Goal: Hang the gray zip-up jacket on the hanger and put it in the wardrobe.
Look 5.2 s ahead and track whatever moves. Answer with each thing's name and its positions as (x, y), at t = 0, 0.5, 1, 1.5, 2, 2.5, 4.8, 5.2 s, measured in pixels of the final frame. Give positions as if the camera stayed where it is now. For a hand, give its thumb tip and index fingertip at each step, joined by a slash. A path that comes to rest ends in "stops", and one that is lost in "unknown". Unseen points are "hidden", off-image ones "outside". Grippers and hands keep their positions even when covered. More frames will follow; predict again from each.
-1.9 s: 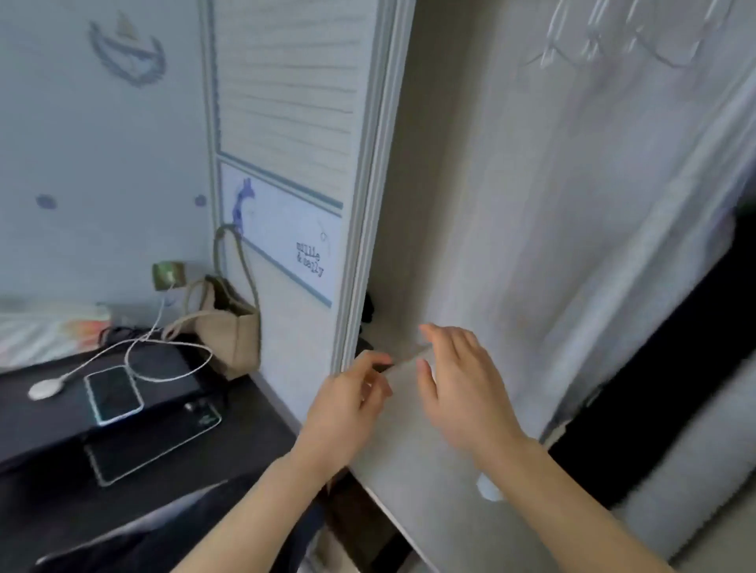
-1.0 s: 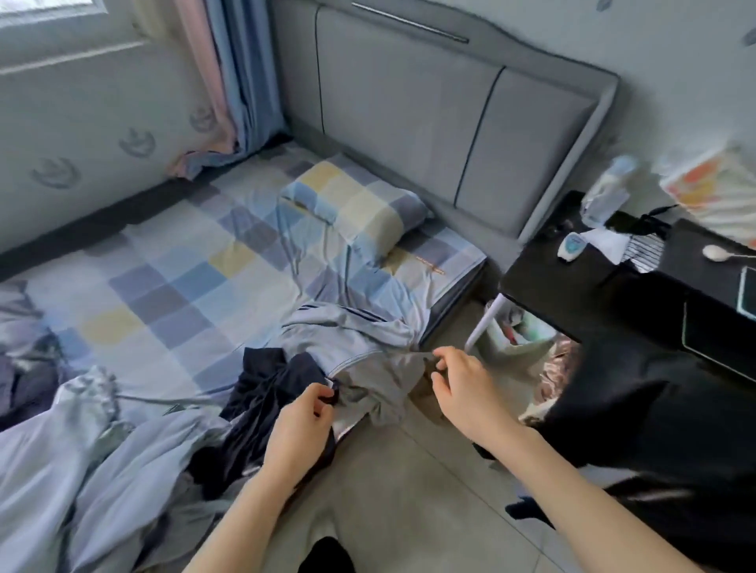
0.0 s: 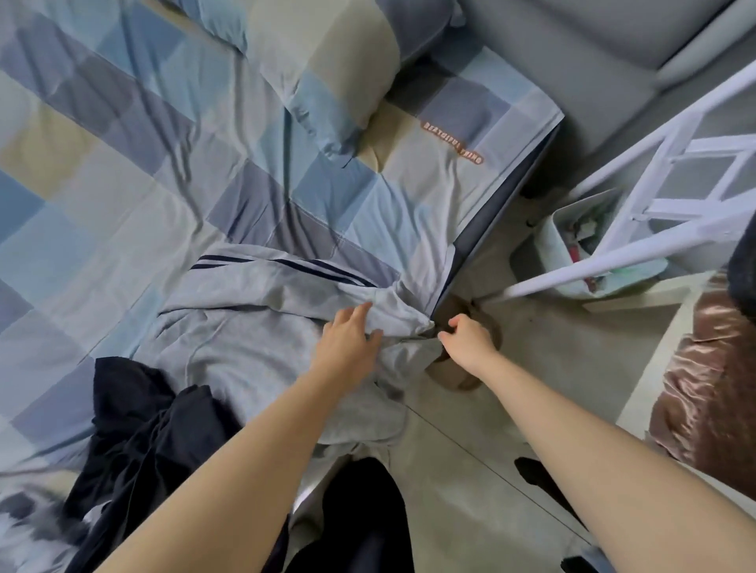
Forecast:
gray zip-up jacket: (283, 343) (289, 344) (317, 354) (231, 360) hidden hidden hidden hidden
left hand: (378, 327)/(367, 299) (377, 323)/(382, 322) (327, 352)/(327, 335) outside unknown
right hand: (443, 332)/(451, 323) (430, 332)/(427, 324) (399, 376)/(409, 368) (373, 244)/(342, 190) unknown

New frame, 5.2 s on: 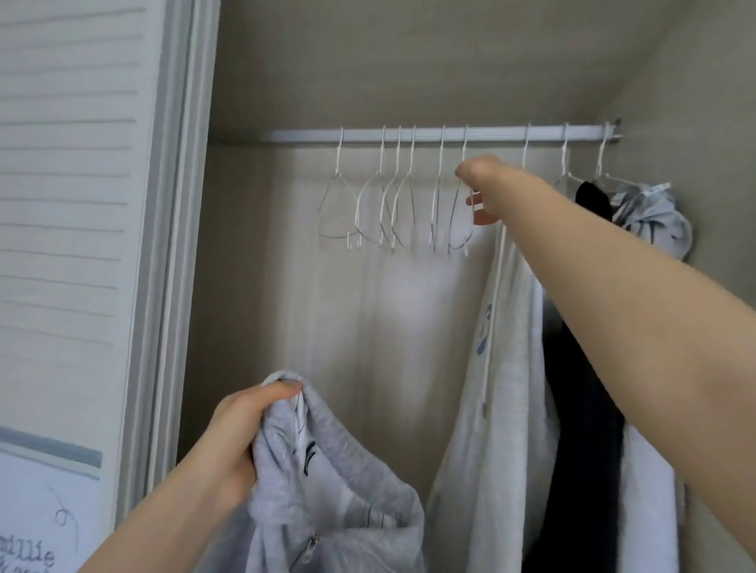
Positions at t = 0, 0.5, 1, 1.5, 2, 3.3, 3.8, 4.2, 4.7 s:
white wire hanger: (463, 213) (466, 196) (502, 331) outside outside outside outside outside outside
right hand: (460, 173)/(464, 182) (483, 167)/(461, 176) (493, 307)/(477, 298) (580, 545)/(517, 533) outside outside outside outside outside

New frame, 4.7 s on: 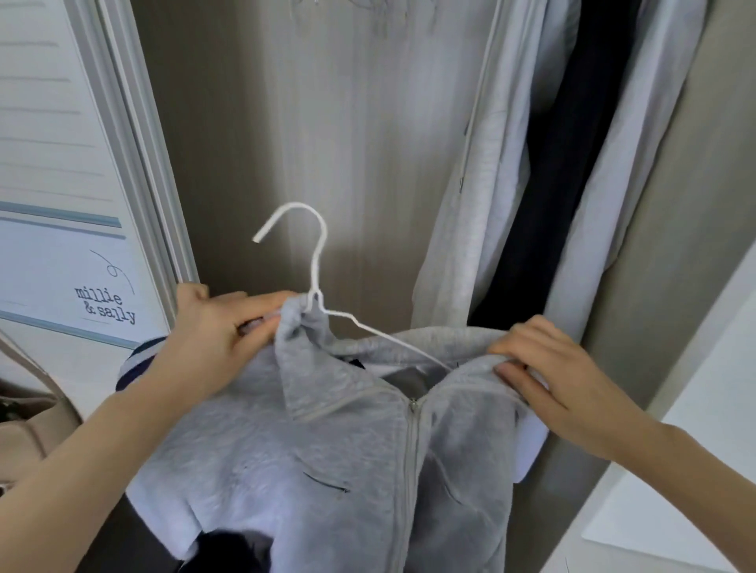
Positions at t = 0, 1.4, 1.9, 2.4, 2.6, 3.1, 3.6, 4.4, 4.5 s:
gray zip-up jacket: (354, 455) (368, 438) (399, 389) (393, 323) (385, 302) (360, 269) (388, 190) (439, 90) (441, 89)
white wire hanger: (348, 331) (363, 281) (411, 224) (396, 140) (381, 93) (408, 9) outside outside outside
left hand: (285, 308)/(306, 298) (316, 227)/(334, 219) (300, 216)/(260, 262) (290, 170)/(302, 166) (339, 125)/(348, 99) (351, 268)/(317, 175) (368, 181)/(370, 158) (423, 82)/(426, 50) (429, 92)/(432, 59)
right hand: (499, 360)/(487, 366) (445, 314)/(461, 331) (516, 214)/(473, 248) (509, 160)/(497, 203) (442, 139)/(424, 146) (418, 38)/(418, 51) outside outside outside

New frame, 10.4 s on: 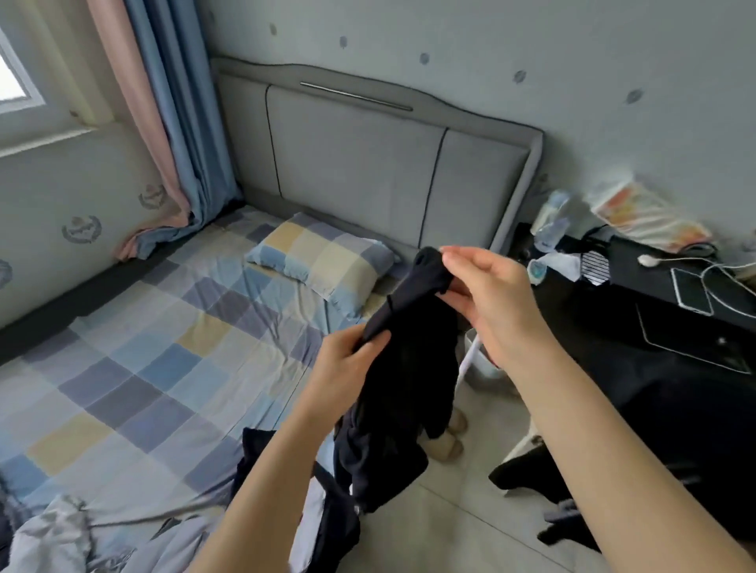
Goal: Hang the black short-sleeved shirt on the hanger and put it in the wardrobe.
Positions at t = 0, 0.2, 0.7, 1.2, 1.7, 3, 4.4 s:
black short-sleeved shirt: (396, 378) (438, 397) (659, 439) outside outside outside outside
left hand: (392, 331)/(390, 351) (438, 298)/(451, 306) (614, 273)/(633, 278) (682, 332)/(661, 345) outside outside outside
right hand: (440, 257)/(436, 253) (539, 302)/(539, 269) (751, 395)/(660, 399) outside outside unknown

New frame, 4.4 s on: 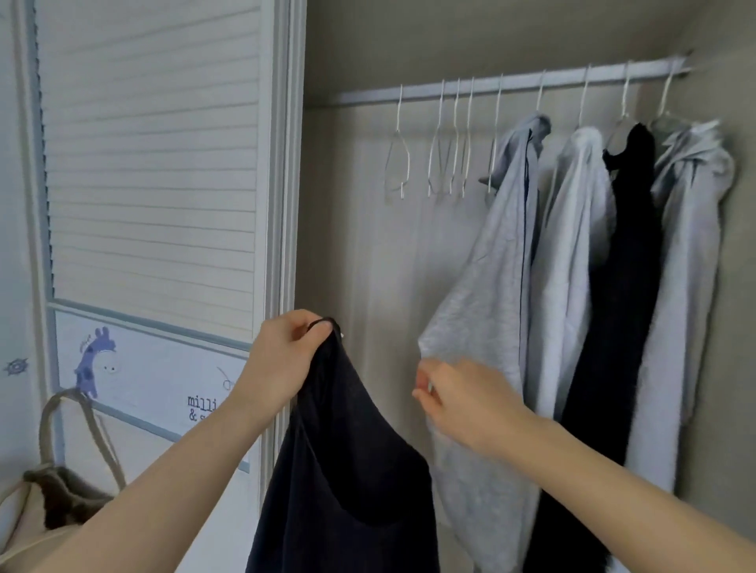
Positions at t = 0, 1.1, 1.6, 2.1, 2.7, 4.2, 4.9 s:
black short-sleeved shirt: (343, 484) (361, 325) (346, 333) (339, 393) (345, 447) (418, 453) (486, 482)
white wire hanger: (493, 160) (486, 152) (485, 134) (505, 170) (560, 343) (474, 342) (492, 348)
left hand: (326, 322)/(335, 337) (360, 246)/(359, 261) (352, 265)/(348, 278) (354, 304)/(347, 313) (359, 315)/(347, 337) (391, 278)/(400, 294) (460, 329)/(461, 340)
right hand: (414, 382)/(423, 385) (474, 136)/(477, 147) (482, 101)/(477, 106) (503, 143)/(494, 145) (639, 334)/(578, 324) (534, 472)/(516, 462) (515, 342)/(510, 357)

